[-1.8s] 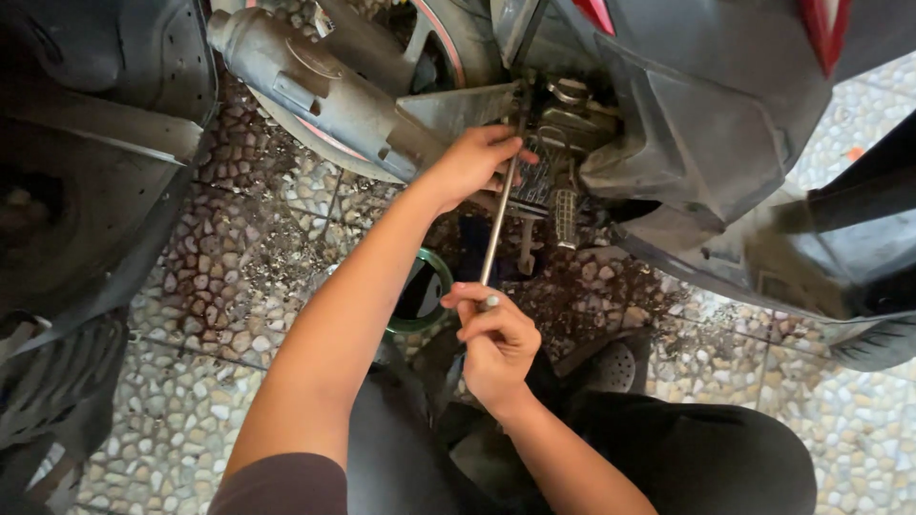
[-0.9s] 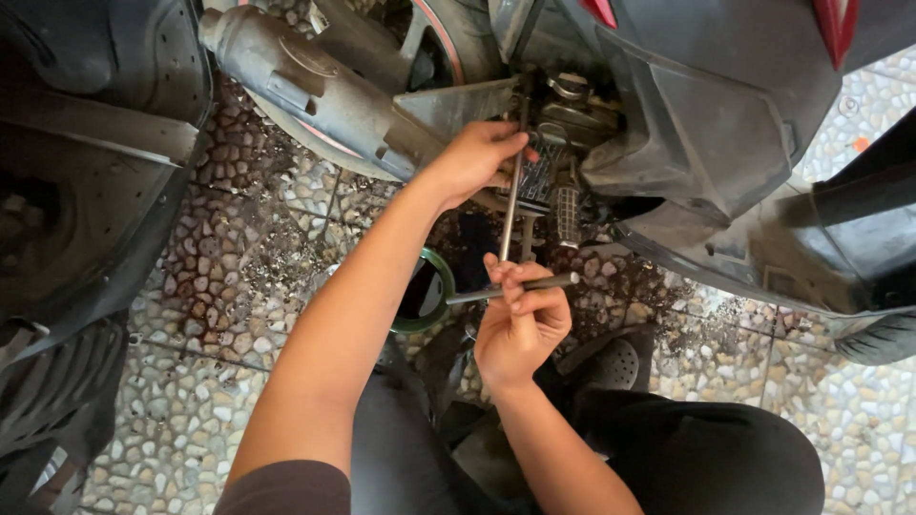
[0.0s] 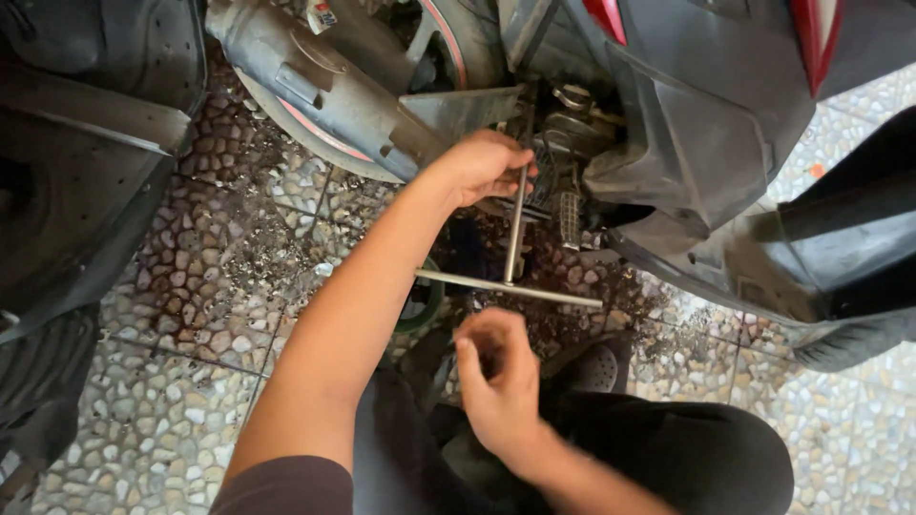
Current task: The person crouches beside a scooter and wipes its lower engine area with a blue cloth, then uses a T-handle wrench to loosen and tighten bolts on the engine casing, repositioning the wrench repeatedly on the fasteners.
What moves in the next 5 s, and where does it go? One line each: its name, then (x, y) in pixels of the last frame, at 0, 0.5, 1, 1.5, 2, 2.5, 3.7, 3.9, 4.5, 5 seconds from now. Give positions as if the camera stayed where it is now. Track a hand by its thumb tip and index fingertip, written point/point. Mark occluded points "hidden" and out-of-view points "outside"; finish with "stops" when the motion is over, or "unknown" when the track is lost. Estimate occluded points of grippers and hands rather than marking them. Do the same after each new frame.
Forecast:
steel T-handle socket wrench: (518, 215) (518, 204) (501, 211) (509, 207) (499, 200) (500, 204) (498, 207) (500, 207) (506, 209) (526, 351)
left hand: (531, 149)/(534, 157) (534, 131)/(537, 144) (528, 146)/(526, 157) (522, 153)/(526, 161) (507, 164)/(512, 169) (509, 157)/(521, 162) (517, 160)/(524, 169) (522, 152)/(530, 166) (528, 134)/(529, 147) (483, 105)/(480, 99)
right hand: (464, 341)/(473, 324) (504, 247)/(486, 247) (474, 285)/(503, 267) (560, 290)/(569, 280) (487, 280)/(470, 241) (411, 323)/(415, 254) (426, 338)/(435, 263) (439, 333)/(434, 267) (490, 301)/(501, 313) (529, 360)/(550, 362)

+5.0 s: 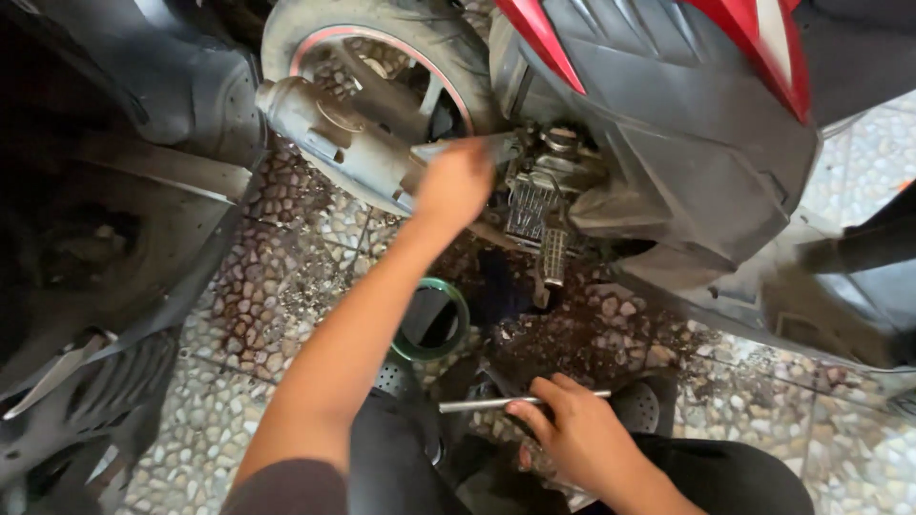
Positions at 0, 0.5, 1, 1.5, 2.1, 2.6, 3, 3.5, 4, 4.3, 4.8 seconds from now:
steel T-handle socket wrench: (512, 398) (534, 414) (541, 399) (504, 362) (507, 347) (540, 242) (534, 245) (527, 241) (527, 230) (522, 206) (527, 227)
left hand: (483, 156)/(484, 149) (525, 126)/(519, 122) (531, 127)/(519, 120) (519, 247)/(539, 263) (515, 270)/(517, 277) (540, 180)/(553, 179) (540, 173)/(557, 164) (516, 157)/(532, 152) (497, 240)/(490, 262) (490, 234)/(509, 267) (530, 151)/(545, 161)
right hand: (512, 408)/(539, 412) (520, 436)/(548, 435) (529, 415)/(561, 413) (495, 449)/(512, 420) (485, 418)/(510, 393) (524, 334)/(543, 326) (511, 327)/(529, 318) (519, 305)/(511, 318) (517, 298)/(545, 277) (503, 280)/(540, 241) (518, 309)/(546, 277)

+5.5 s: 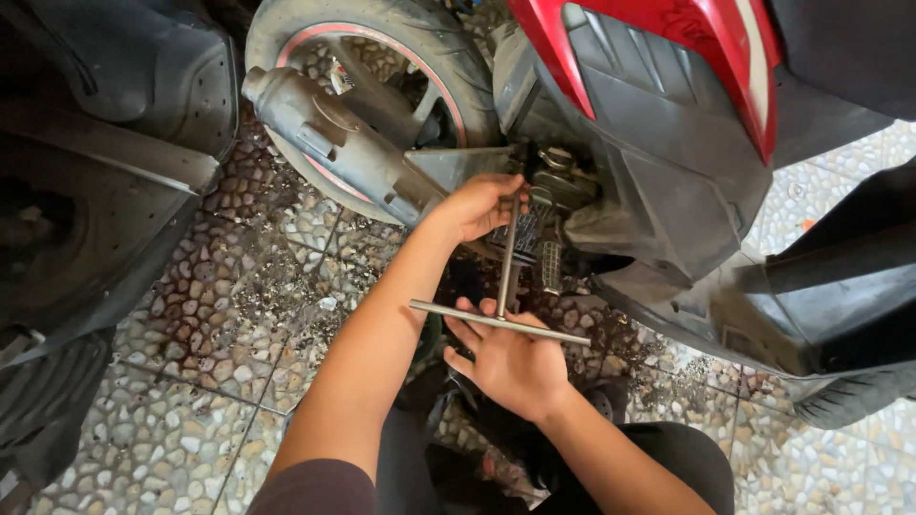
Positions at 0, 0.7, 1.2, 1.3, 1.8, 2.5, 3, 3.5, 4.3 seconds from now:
steel T-handle socket wrench: (510, 246) (490, 248) (505, 245) (502, 240) (484, 243) (502, 249) (499, 251) (492, 251) (508, 255)
left hand: (520, 175)/(527, 187) (505, 179)/(514, 188) (511, 176)/(521, 184) (508, 178)/(518, 186) (500, 175)/(515, 181) (516, 184)/(526, 185) (516, 187)/(521, 190) (513, 188)/(519, 192) (523, 193)/(527, 203)
right hand: (511, 313)/(495, 314) (482, 329)/(468, 323) (609, 277)/(535, 283) (546, 291)/(530, 274) (487, 318)/(479, 308) (507, 310)/(471, 300) (479, 349)/(491, 317) (488, 340)/(487, 315) (437, 358)/(445, 292)

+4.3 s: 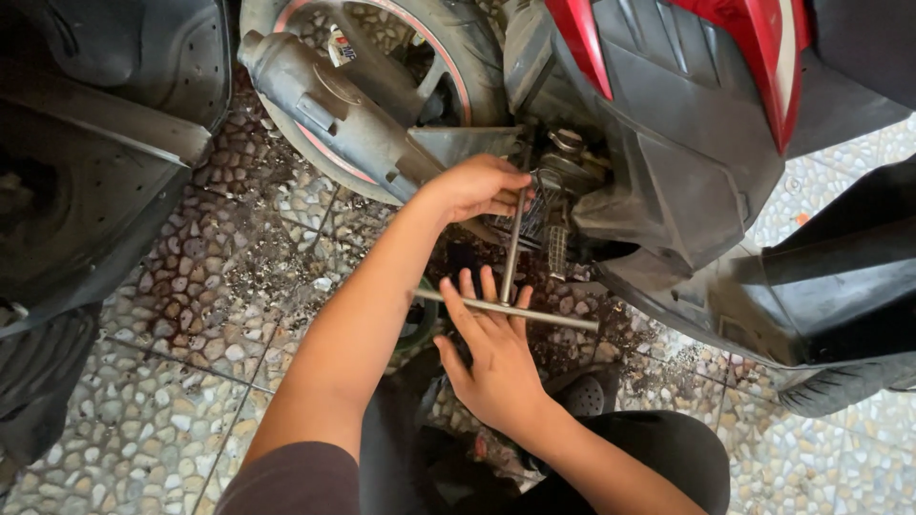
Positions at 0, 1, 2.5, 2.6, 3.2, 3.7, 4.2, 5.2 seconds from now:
steel T-handle socket wrench: (514, 240) (490, 235) (510, 225) (517, 228) (504, 237) (493, 237) (505, 237) (471, 236)
left hand: (529, 176)/(532, 188) (514, 183)/(520, 182) (521, 186)/(522, 201) (525, 194)/(524, 205) (518, 184)/(524, 190) (514, 185)/(516, 194) (522, 176)/(528, 185) (499, 156)/(504, 177)
right hand: (441, 344)/(451, 277) (478, 312)/(464, 292) (477, 305)/(482, 280) (482, 295)/(483, 266) (539, 294)/(490, 289) (462, 323)/(514, 269) (432, 327)/(421, 310) (474, 286)/(450, 289)

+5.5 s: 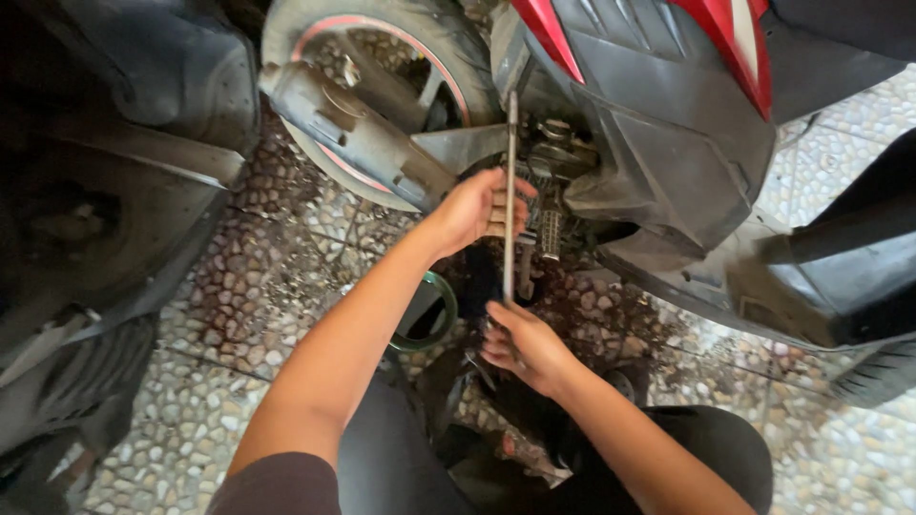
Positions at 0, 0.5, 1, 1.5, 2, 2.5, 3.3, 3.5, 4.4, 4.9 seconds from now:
steel T-handle socket wrench: (510, 236) (535, 204) (613, 180) (604, 188) (577, 196) (491, 252) (504, 246) (503, 249) (512, 257) (514, 240)
left hand: (501, 170)/(529, 194) (507, 139)/(510, 125) (505, 136)/(498, 132) (507, 140)/(498, 135) (495, 139)/(497, 134) (472, 147)/(480, 151) (519, 164)/(523, 175) (522, 165)/(525, 176) stops
right hand: (494, 306)/(492, 311) (535, 304)/(534, 332) (592, 280)/(587, 301) (586, 284)/(582, 307) (580, 288)/(574, 308) (500, 332)/(504, 361) (491, 330)/(475, 323) (481, 331)/(471, 323) (495, 321)/(464, 324) (507, 299)/(464, 301)

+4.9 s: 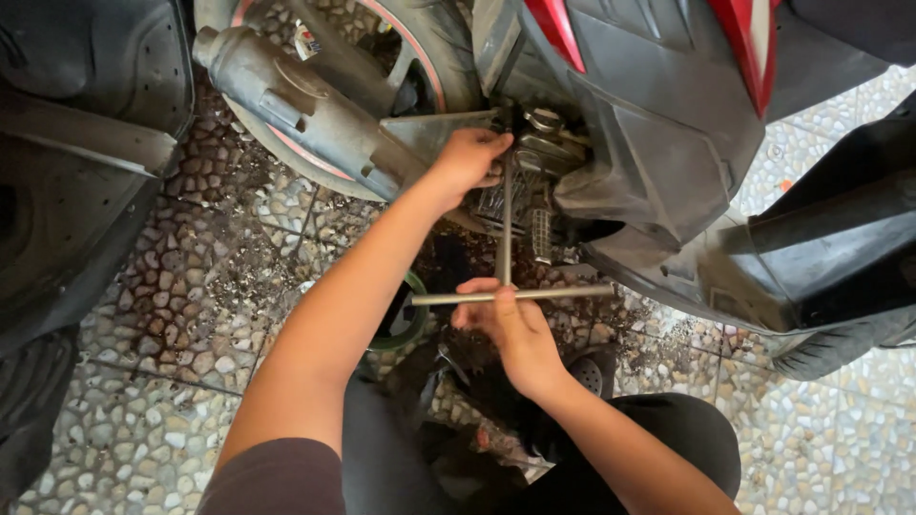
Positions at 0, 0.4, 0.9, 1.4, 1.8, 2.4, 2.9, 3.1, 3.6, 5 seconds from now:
steel T-handle socket wrench: (507, 222) (509, 221) (493, 222) (474, 226) (493, 228) (472, 230) (475, 233) (488, 236) (494, 218) (515, 205)
left hand: (511, 136)/(509, 148) (504, 139)/(510, 142) (502, 136)/(508, 150) (496, 143)/(499, 151) (503, 140)/(506, 150) (500, 134)/(504, 148) (501, 136)/(504, 148) (500, 135)/(502, 148) (507, 130)/(510, 151) (517, 138)/(527, 155)
right hand: (513, 286)/(464, 289) (517, 294)/(481, 302) (538, 285)/(526, 287) (482, 296)/(466, 267) (489, 291)/(475, 271) (444, 307)/(449, 286) (461, 289)/(451, 299) (475, 325)/(483, 320) (512, 293)/(503, 267) (505, 248)/(502, 211)

